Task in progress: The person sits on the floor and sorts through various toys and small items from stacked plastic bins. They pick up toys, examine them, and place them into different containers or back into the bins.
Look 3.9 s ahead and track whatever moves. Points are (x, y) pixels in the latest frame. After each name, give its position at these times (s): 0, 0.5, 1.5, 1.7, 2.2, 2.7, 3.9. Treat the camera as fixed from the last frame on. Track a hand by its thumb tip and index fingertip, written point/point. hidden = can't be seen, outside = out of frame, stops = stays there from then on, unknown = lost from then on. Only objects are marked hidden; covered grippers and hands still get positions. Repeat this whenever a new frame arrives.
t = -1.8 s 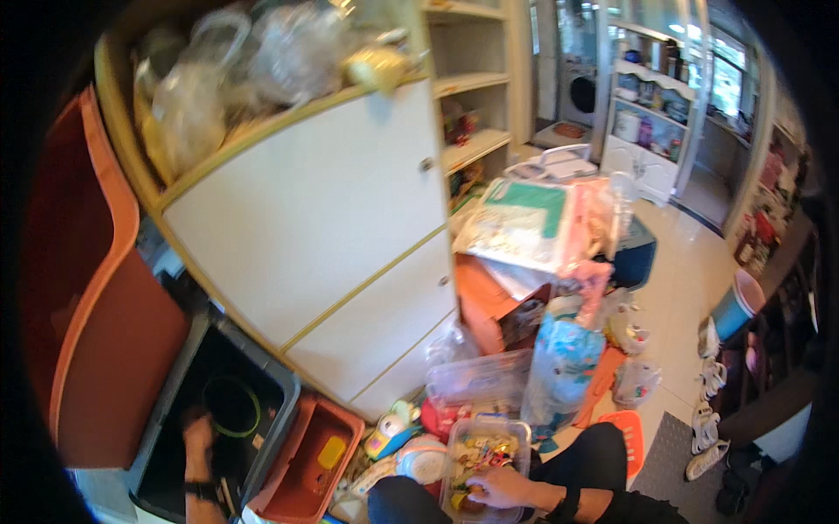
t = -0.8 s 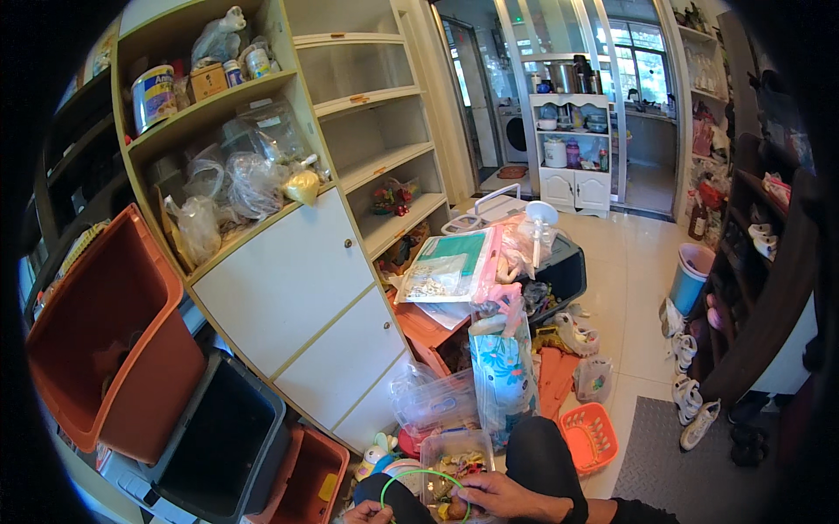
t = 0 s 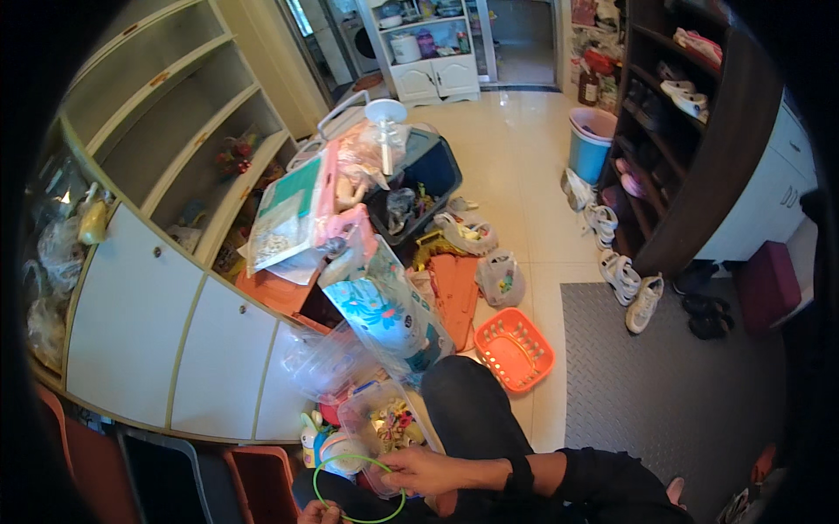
thin green plastic ring: (359, 489) (357, 486) hidden hidden hidden hidden (405, 435)
left hand: (336, 507)/(336, 504) (333, 502)/(334, 502) (328, 496)/(333, 499) (324, 484)/(329, 487) (326, 454)/(331, 460) (252, 433)/(265, 448) (323, 469)/(343, 482)
right hand: (385, 480)/(373, 473) (384, 476)/(379, 474) (339, 291)/(340, 296) (325, 286)/(327, 289) (309, 214)/(316, 201) (339, 316)/(346, 317) (427, 329)/(427, 352)

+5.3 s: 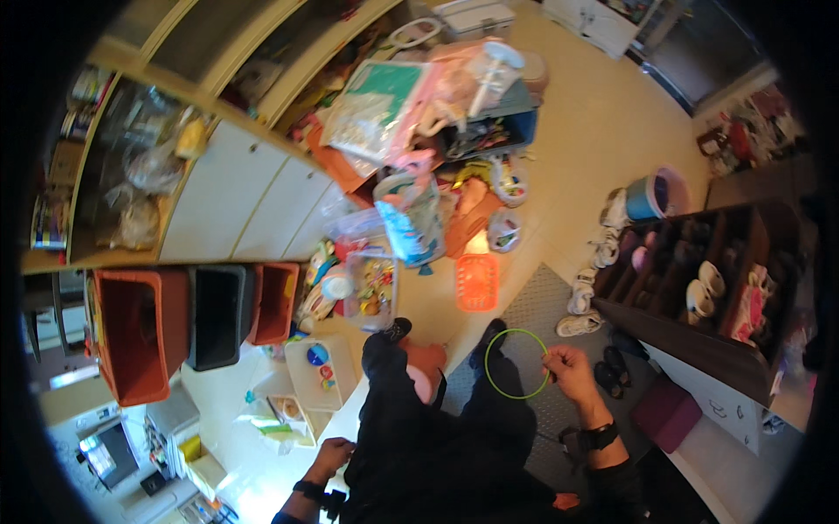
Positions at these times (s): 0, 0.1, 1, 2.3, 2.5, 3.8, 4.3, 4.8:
thin green plastic ring: (518, 363) (540, 362) (540, 264) (620, 70) (638, 52) outside outside outside
left hand: (354, 444)/(354, 448) (358, 442)/(359, 446) (351, 384)/(353, 389) (496, 229)/(498, 235) (528, 148)/(531, 156) outside outside outside
right hand: (545, 356)/(542, 360) (566, 359)/(562, 362) (558, 260)/(557, 266) (622, 60)/(622, 64) (636, 38)/(637, 42) outside outside outside

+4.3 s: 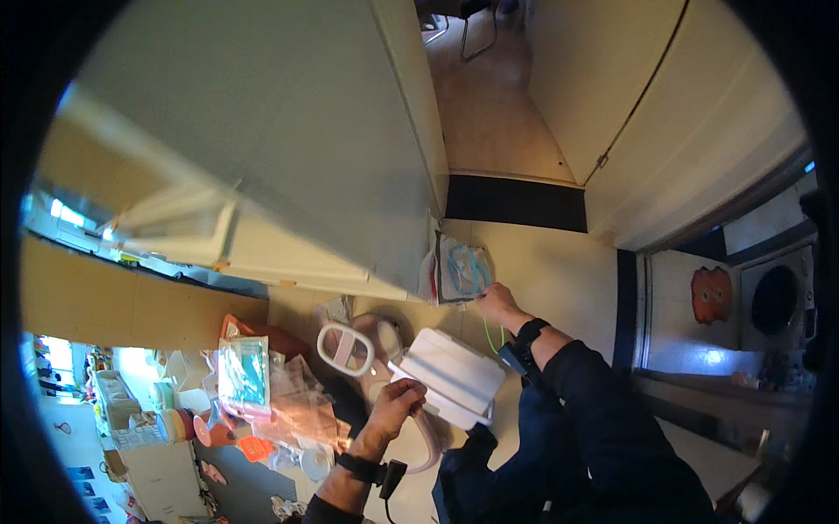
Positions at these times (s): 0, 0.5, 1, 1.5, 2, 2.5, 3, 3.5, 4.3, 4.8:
thin green plastic ring: (496, 327) (485, 275) (481, 252) (492, 249) (429, 220) (358, 409) (261, 511) outside outside outside
translucent zip bag with pink items: (430, 269) (430, 269) (434, 274) (426, 280) (434, 313) (406, 414) (335, 500) outside outside outside
left hand: (420, 388)/(424, 391) (454, 269)/(434, 260) (426, 277)/(424, 281) (423, 300)/(422, 304) (420, 365)/(418, 367) (377, 451)/(368, 447) outside outside outside outside
right hand: (475, 296)/(484, 297) (468, 255)/(472, 261) (475, 252)/(476, 255) (485, 257)/(485, 255) (449, 249)/(438, 245) (377, 446)/(384, 440) outside outside outside outside

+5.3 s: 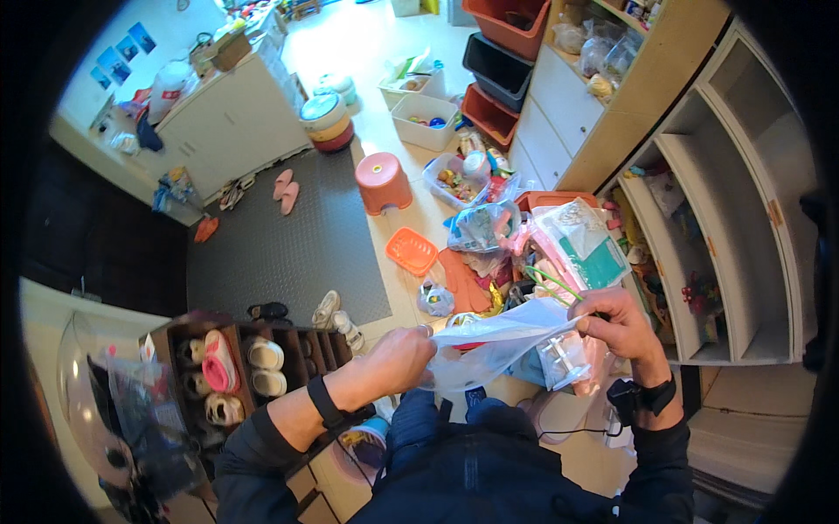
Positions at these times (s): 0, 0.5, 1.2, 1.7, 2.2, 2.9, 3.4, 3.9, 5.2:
thin green plastic ring: (554, 284) (513, 273) (385, 268) (455, 214) hidden hidden hidden hidden hidden
translucent zip bag with pink items: (496, 343) (459, 282) (389, 260) (453, 208) (470, 196) (350, 78) (325, 76) (373, 111) (434, 181)
left hand: (426, 372)/(426, 356) (410, 281)/(421, 265) (342, 236)/(370, 220) (363, 203)/(367, 190) (401, 171)/(398, 173) (314, 89)/(315, 85) (291, 65)/(291, 62) (316, 64)/(324, 64) (367, 80)/(367, 85)
right hand: (580, 326)/(578, 324) (567, 287)/(551, 276) (382, 271)/(382, 259) (416, 232)/(422, 232) (437, 204)/(439, 204) (339, 99)/(345, 95) (361, 100)/(365, 99) (372, 127)/(374, 127) (429, 195)/(428, 201)

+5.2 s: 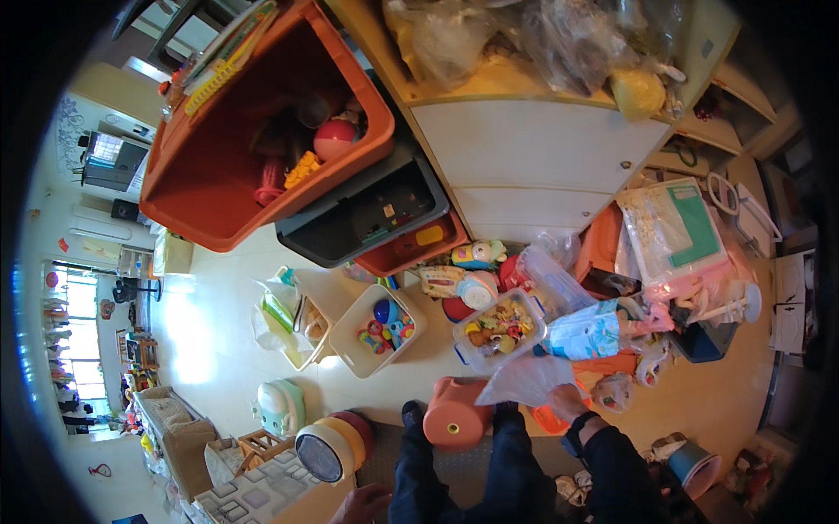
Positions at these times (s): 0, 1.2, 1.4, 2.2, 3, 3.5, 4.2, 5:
yellow toy construction vehicle: (303, 169) (303, 169) (303, 169) (303, 169) (288, 168) (264, 296) (329, 327) (465, 380)
left hand: (390, 498)/(391, 493) (296, 388)/(306, 388) (300, 385)/(311, 384) (299, 370)/(307, 371) (286, 352)/(297, 346) (257, 323)/(264, 300) (314, 342)/(307, 300) (390, 412)/(394, 395)
right hand: (550, 400)/(555, 402) (359, 148)/(377, 132) (383, 143)/(397, 130) (373, 123)/(374, 110) (264, 155)/(286, 152) (243, 280)/(262, 270) (310, 332)/(325, 294) (449, 382)/(471, 376)

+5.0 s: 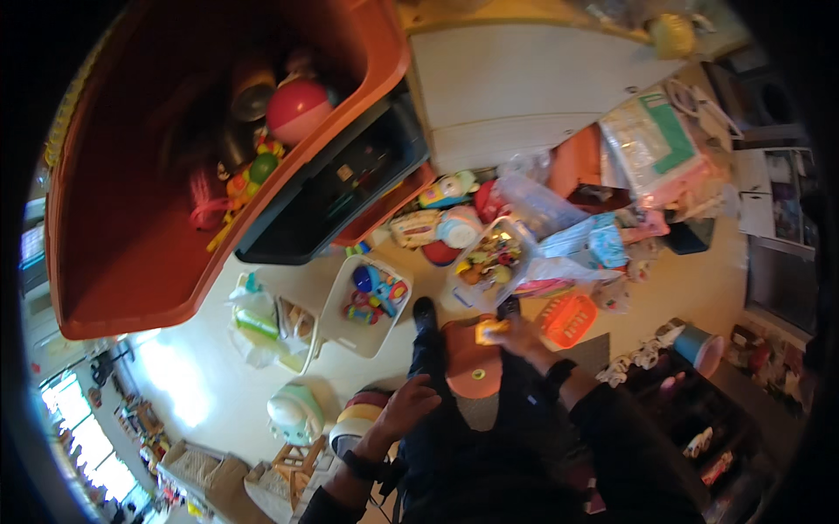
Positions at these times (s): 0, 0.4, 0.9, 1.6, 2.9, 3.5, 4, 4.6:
yellow toy construction vehicle: (492, 331) (501, 314) (497, 300) (471, 274) stops
small green and yellow toy: (261, 169) (261, 169) (261, 169) (261, 169) (371, 298) (501, 283) (468, 276) (468, 276)
left hand: (441, 399)/(433, 377) (430, 397)/(429, 389) (421, 398)/(422, 392) (419, 394)/(422, 385) (369, 384)/(378, 371) (409, 392)/(413, 383) (393, 396)/(401, 385) (354, 367)/(362, 349)
right hand: (482, 342)/(498, 326) (495, 315)/(514, 305) (497, 300)/(514, 285) (434, 256)/(439, 250) (369, 324)/(352, 279) (499, 288)/(505, 282) (256, 229)/(277, 221) (269, 194)/(275, 185)

